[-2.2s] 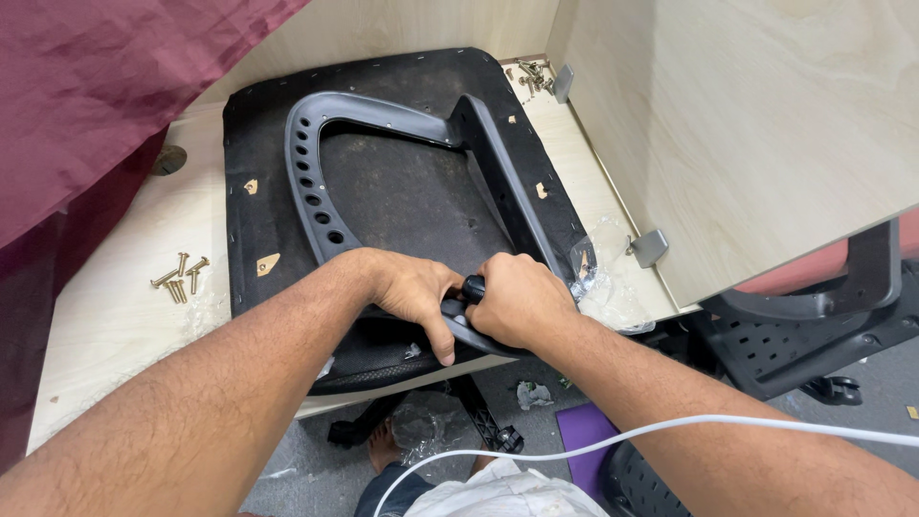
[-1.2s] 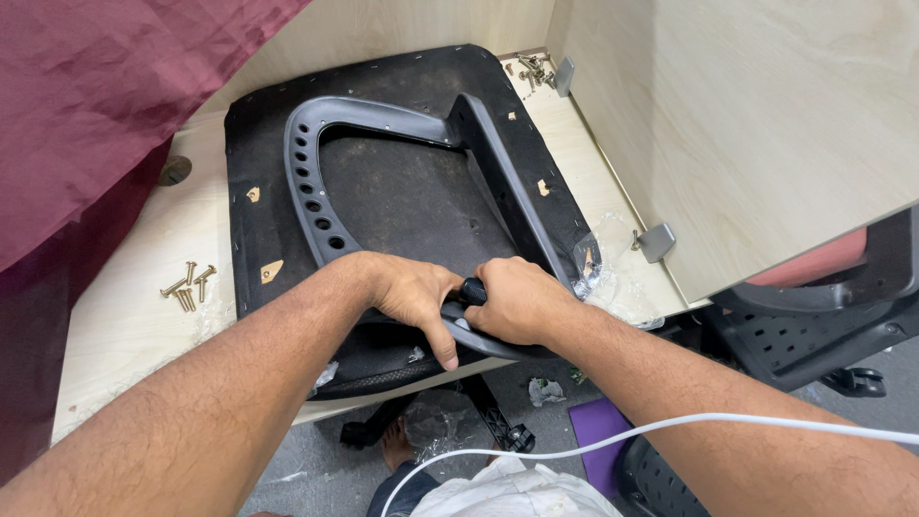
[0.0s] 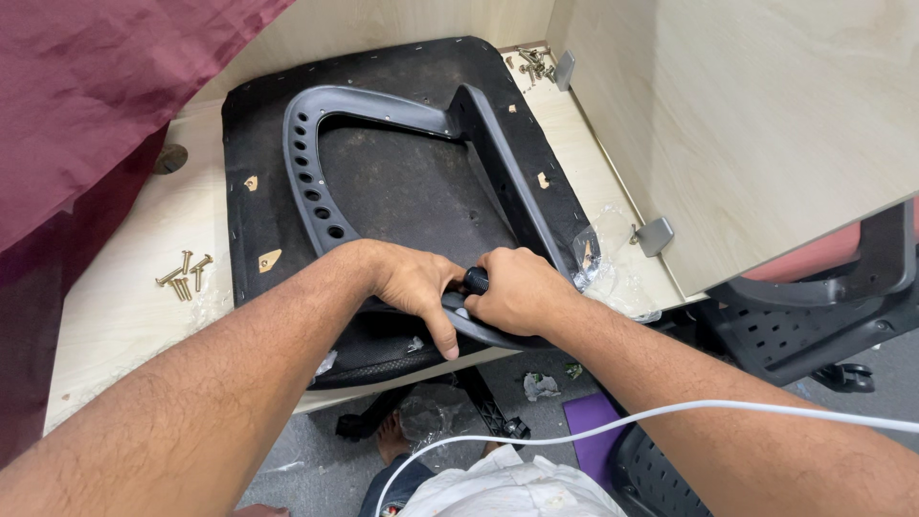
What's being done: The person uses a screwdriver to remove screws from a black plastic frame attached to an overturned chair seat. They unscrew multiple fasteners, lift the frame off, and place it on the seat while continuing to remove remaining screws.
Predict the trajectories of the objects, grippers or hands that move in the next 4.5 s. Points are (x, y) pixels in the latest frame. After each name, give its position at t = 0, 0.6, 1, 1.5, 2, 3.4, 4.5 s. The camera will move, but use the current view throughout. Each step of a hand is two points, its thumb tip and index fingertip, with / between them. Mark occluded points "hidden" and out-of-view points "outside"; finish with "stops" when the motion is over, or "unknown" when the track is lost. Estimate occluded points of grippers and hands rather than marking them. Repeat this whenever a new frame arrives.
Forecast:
black-handled screwdriver: (475, 280) (583, 192) (567, 232) (553, 242) (560, 251) (547, 255) (520, 303)
left hand: (441, 358)/(457, 300) (460, 300)/(465, 311) (462, 296)/(467, 297) (467, 297)/(467, 306) (465, 294)/(464, 305) (464, 309)/(466, 302) (465, 302)/(465, 302)
right hand: (473, 306)/(484, 286) (600, 159)/(613, 128) (566, 220)/(599, 185) (556, 227)/(587, 196) (577, 250)/(617, 206) (552, 249)/(574, 200) (518, 320)/(544, 297)

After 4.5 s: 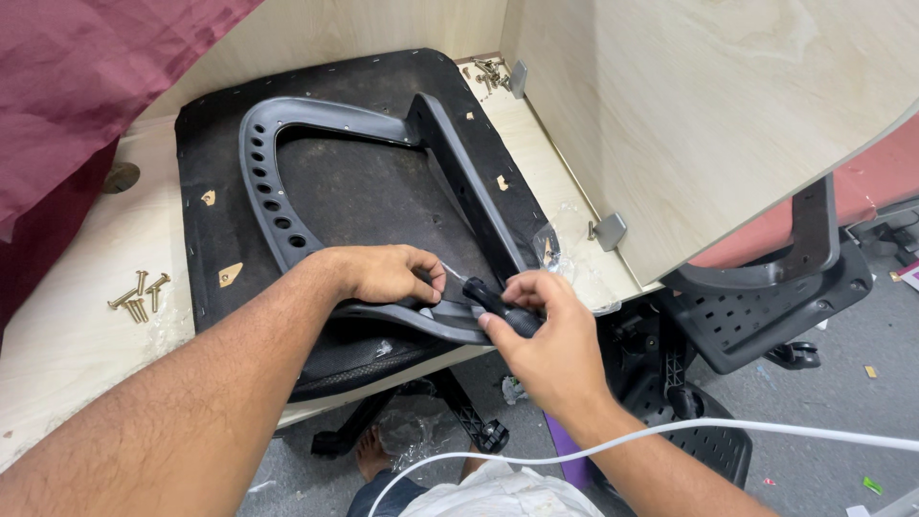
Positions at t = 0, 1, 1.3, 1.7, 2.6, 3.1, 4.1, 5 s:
black-handled screwdriver: (485, 297) (453, 276) stops
black plastic armrest frame: (280, 221) (282, 228) (282, 226) (284, 226) (284, 229) (283, 227) (288, 233) (290, 237)
left hand: (435, 302)/(435, 302) (437, 301)/(437, 301) (434, 298)/(435, 300) (438, 295)/(432, 300) (436, 299)/(429, 302) (433, 292)/(426, 297) (427, 270)/(425, 275) (154, 419)/(144, 421)
right hand: (485, 314)/(508, 289) (447, 321)/(469, 276) (446, 318)/(466, 276) (446, 320)/(465, 277) (446, 321)/(465, 280) (447, 320)/(465, 279) (445, 319)/(455, 284) (447, 319)/(453, 293)

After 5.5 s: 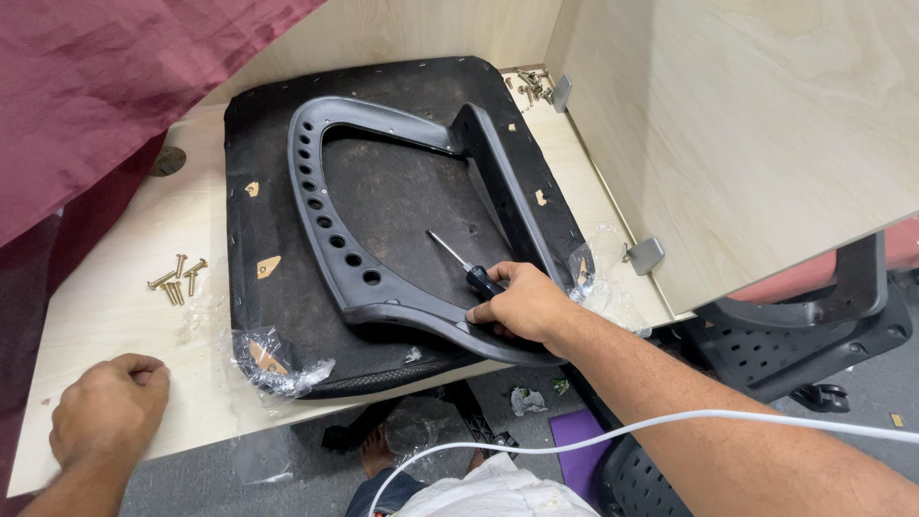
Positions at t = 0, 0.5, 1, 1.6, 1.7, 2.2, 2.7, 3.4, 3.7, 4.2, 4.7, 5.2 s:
black-handled screwdriver: (477, 277) (476, 273) (476, 271) (485, 253) (496, 243) (570, 253) (637, 244) (615, 224) (612, 224) (594, 211) (594, 220) (598, 225)
black plastic armrest frame: (324, 223) (325, 220) (322, 212) (305, 227) (285, 224) (276, 238) (288, 246) stops
left hand: (159, 388)/(150, 382) (175, 341)/(166, 332) (450, 302)/(452, 293) (468, 297)/(454, 298) (465, 292)/(452, 295) (466, 283)/(454, 265) (513, 270)/(512, 266) (506, 274)/(513, 269) stops
right hand: (470, 319)/(478, 292) (468, 316)/(477, 290) (470, 310)/(477, 288) (486, 286)/(491, 261) (495, 271)/(504, 243) (581, 282)/(577, 244) (625, 249)/(656, 211) (613, 206)/(651, 194) (609, 197)/(652, 198) (579, 202)/(593, 183) (595, 203)/(595, 199) (607, 202)/(597, 174)

